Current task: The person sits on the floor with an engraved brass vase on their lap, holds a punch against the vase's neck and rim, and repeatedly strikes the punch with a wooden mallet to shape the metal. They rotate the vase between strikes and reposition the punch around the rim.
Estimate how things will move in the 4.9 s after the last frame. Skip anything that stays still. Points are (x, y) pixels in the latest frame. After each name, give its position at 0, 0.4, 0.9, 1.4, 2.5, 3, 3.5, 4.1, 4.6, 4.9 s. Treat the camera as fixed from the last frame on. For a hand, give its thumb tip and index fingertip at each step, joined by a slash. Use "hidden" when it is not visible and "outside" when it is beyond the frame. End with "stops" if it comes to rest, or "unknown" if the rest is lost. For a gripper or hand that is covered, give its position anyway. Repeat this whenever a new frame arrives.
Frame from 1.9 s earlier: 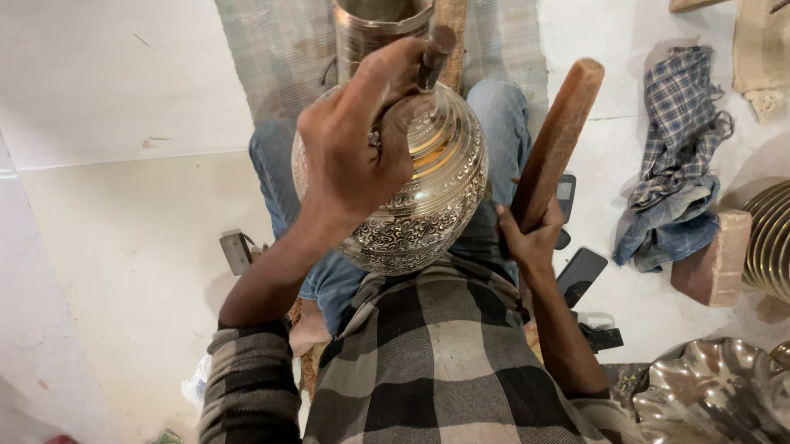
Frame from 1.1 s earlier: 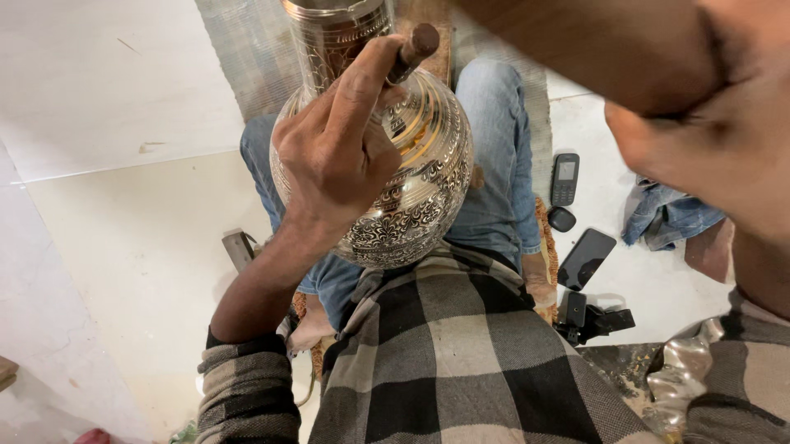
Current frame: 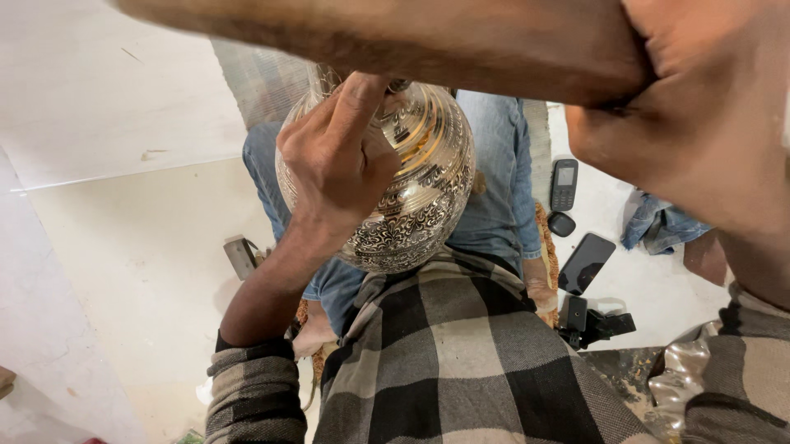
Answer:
metal punch: (397, 85) (397, 86) (398, 84) (394, 84) (389, 77) (388, 85) (380, 93) (365, 69) (374, 72) (374, 82)
wooden mallet: (407, 39) (400, 40) (417, 38) (387, 36) (412, 29) (510, 66) (390, 46) (615, 48) (413, 30) (366, 23)
left hand: (358, 119)/(385, 59) (360, 111)/(379, 53) (361, 112)/(383, 53) (357, 113)/(376, 49) (363, 78)/(369, 46) (339, 102)/(350, 66) (345, 102)/(365, 63) (336, 79)/(342, 44) (344, 92)/(352, 52) (339, 96)/(334, 47)
right hand: (560, 87)/(573, 35) (570, 93)/(585, 42) (578, 89)/(594, 56) (578, 85)/(592, 50) (591, 90)/(613, 48) (515, 141)/(543, 121) (537, 123)/(547, 60) (532, 96)/(547, 70) (503, 117)/(507, 54) (558, 98)/(582, 38)

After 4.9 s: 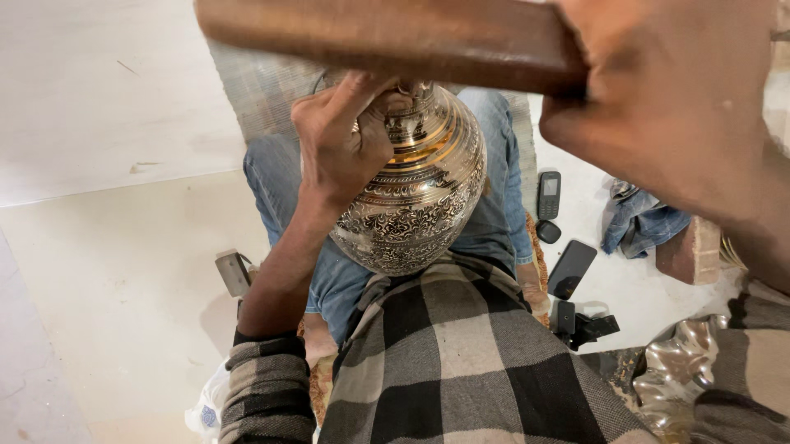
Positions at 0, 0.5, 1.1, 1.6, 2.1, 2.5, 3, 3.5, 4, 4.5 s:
metal punch: (406, 86) (408, 78) (414, 66) (417, 65) (418, 65) (393, 65) (388, 49) (382, 72) (375, 80) (374, 79)
wooden mallet: (401, 37) (467, 36) (497, 30) (567, 32) (612, 31) (467, 33) (561, 102) (473, 52) (371, 28) (376, 19)
left hand: (369, 100)/(380, 54) (381, 87)/(395, 53) (366, 97)/(395, 45) (379, 86)/(401, 51) (372, 89)/(401, 54) (361, 75)/(379, 34) (379, 73)/(376, 31) (360, 82)/(363, 53) (358, 81)/(370, 51) (362, 79)/(359, 49)
right hand: (562, 101)/(583, 52) (558, 96)/(586, 61) (554, 83)/(574, 46) (531, 87)/(556, 57) (556, 78)/(568, 37) (564, 71)/(592, 67) (518, 173)/(537, 146) (519, 119)/(536, 71) (536, 97)/(553, 35) (542, 96)/(562, 42)

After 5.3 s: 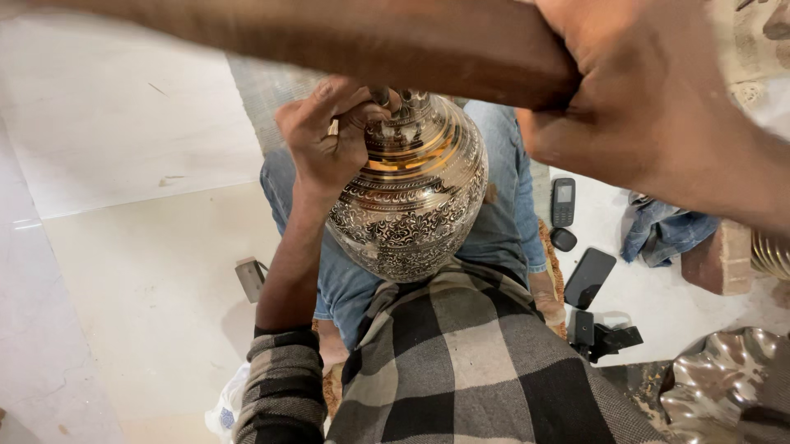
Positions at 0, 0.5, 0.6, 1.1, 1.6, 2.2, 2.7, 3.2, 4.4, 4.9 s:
metal punch: (379, 95) (383, 98) (384, 98) (393, 106) (388, 91) (391, 93) (395, 93) (394, 88) (389, 92) (398, 70)
wooden mallet: (346, 43) (381, 64) (355, 46) (390, 59) (396, 45) (402, 51) (433, 47) (439, 48) (426, 53) (539, 55)
left hand: (365, 96)/(377, 84) (367, 95)/(374, 85) (367, 93)/(371, 75) (365, 94)/(386, 84) (355, 93)/(380, 66) (364, 87)/(381, 70) (357, 93)/(381, 70) (360, 93)/(386, 76) (374, 89)/(382, 83) (376, 82)/(384, 65)
right hand: (522, 102)/(531, 66) (549, 107)/(575, 84) (533, 103)/(564, 80) (544, 95)/(570, 79) (536, 100)/(564, 74) (536, 96)/(559, 72) (569, 99)/(579, 73) (575, 93)/(590, 68) (531, 102)/(549, 77) (504, 134)/(524, 115)

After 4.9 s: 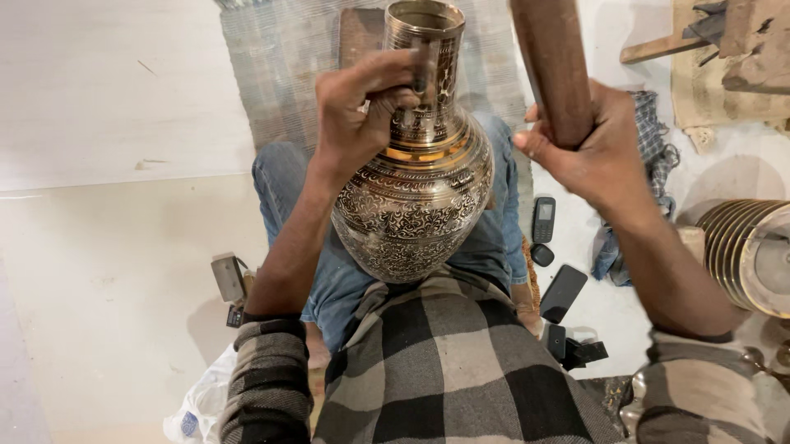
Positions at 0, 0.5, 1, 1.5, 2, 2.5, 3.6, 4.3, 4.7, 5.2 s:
metal punch: (422, 68) (416, 83) (421, 65) (428, 77) (447, 62) (450, 63) (413, 55) (410, 58) (408, 59) (404, 46)
wooden mallet: (553, 68) (460, 50) (557, 63) (454, 26) (572, 23) (610, 11) (563, 8) (399, 5) outside outside
left hand: (398, 78)/(412, 60) (383, 82)/(406, 59) (401, 73)/(416, 47) (389, 92)/(424, 52) (398, 85)/(428, 47) (399, 81)/(430, 48) (402, 67)/(409, 36) (386, 70)/(394, 35) (391, 64)/(400, 28) (393, 70)/(397, 37)
right hand: (515, 138)/(533, 122) (584, 121)/(608, 86) (517, 146)/(532, 111) (575, 120)/(599, 77) (581, 91)/(605, 37) (565, 87)/(591, 27) (572, 83)/(602, 2) (577, 68)/(594, 21) (565, 65)/(576, 19) (554, 56)/(579, 10)

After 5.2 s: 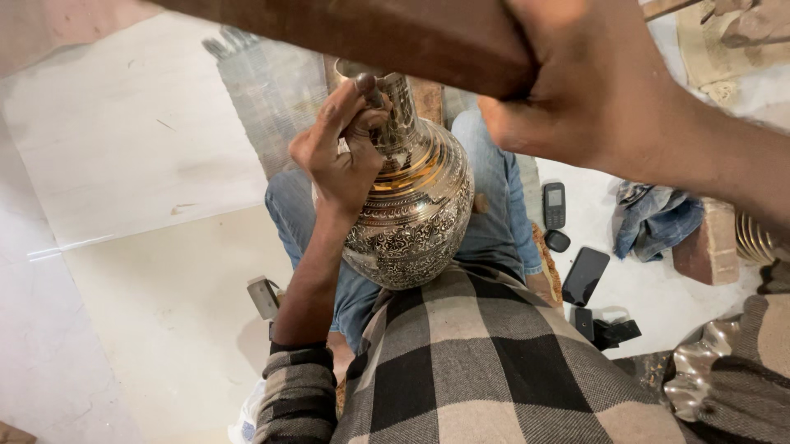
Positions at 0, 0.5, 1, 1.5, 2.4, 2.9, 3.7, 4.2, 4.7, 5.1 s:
metal punch: (367, 89) (373, 88) (385, 82) (393, 92) (399, 88) (389, 62) (395, 72) (392, 67) (395, 60) (392, 52)
wooden mallet: (383, 37) (393, 38) (430, 41) (432, 59) (474, 55) (526, 91) (485, 61) (478, 39) (479, 31) (522, 30)
left hand: (363, 109)/(357, 86) (353, 113)/(359, 80) (369, 104)/(370, 79) (365, 112)/(375, 71) (363, 98)/(372, 67) (379, 84)/(369, 52) (362, 91)/(371, 56) (366, 85)/(369, 53) (363, 90)/(373, 58) (361, 85)/(370, 52)
right hand: (487, 91)/(498, 51) (486, 97)/(493, 48) (504, 79)/(510, 36) (515, 80)/(527, 36) (535, 90)/(537, 54) (495, 183)/(513, 151) (534, 120)/(507, 31) (547, 89)/(554, 44) (528, 85)/(539, 42) (471, 71)/(493, 38)

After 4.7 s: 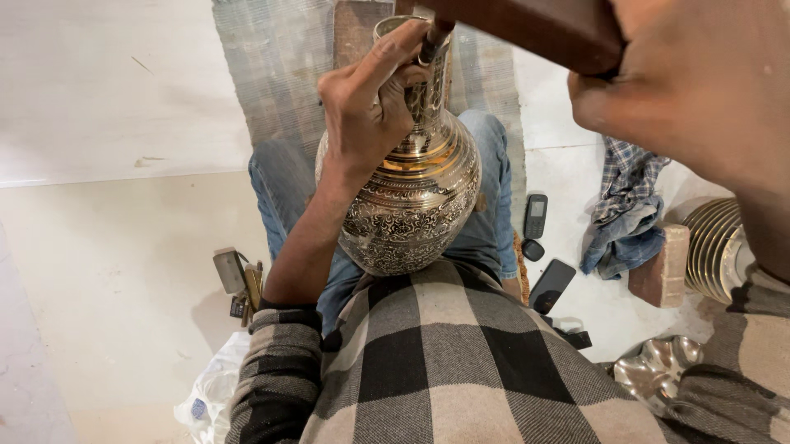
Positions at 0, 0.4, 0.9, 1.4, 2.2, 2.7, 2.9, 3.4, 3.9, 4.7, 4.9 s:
engraved brass vase: (404, 168) (403, 168) (402, 167) (400, 165) (401, 167) (399, 167) (397, 166) (391, 167) stops
metal punch: (434, 39) (433, 31) (445, 28) (436, 40) (448, 26) (449, 30) (452, 31) (429, 27) (426, 41) (433, 41) (434, 43)
wooden mallet: (531, 27) (576, 34) (630, 17) (505, 11) outside (558, 8) (570, 15) (549, 22) (565, 12) (682, 18) (613, 40)
left hand: (393, 64)/(415, 33) (391, 59)/(415, 26) (393, 42)/(425, 10) (405, 40)/(431, 11) (395, 38)/(432, 6) (398, 37)/(438, 13) (393, 37)/(438, 11) (383, 26)/(415, 8) (394, 36)/(418, 14) (397, 37)/(419, 17) (390, 42)/(419, 22)
right hand: (566, 89)/(585, 50) (517, 64)/(546, 36) (554, 55)/(574, 51) (560, 46)/(577, 16) (565, 48)/(587, 39) (571, 76)/(591, 61) (609, 88)/(629, 77) (546, 121)/(572, 98) (660, 74)/(673, 52) (651, 103)/(665, 73) (669, 112)/(697, 104)

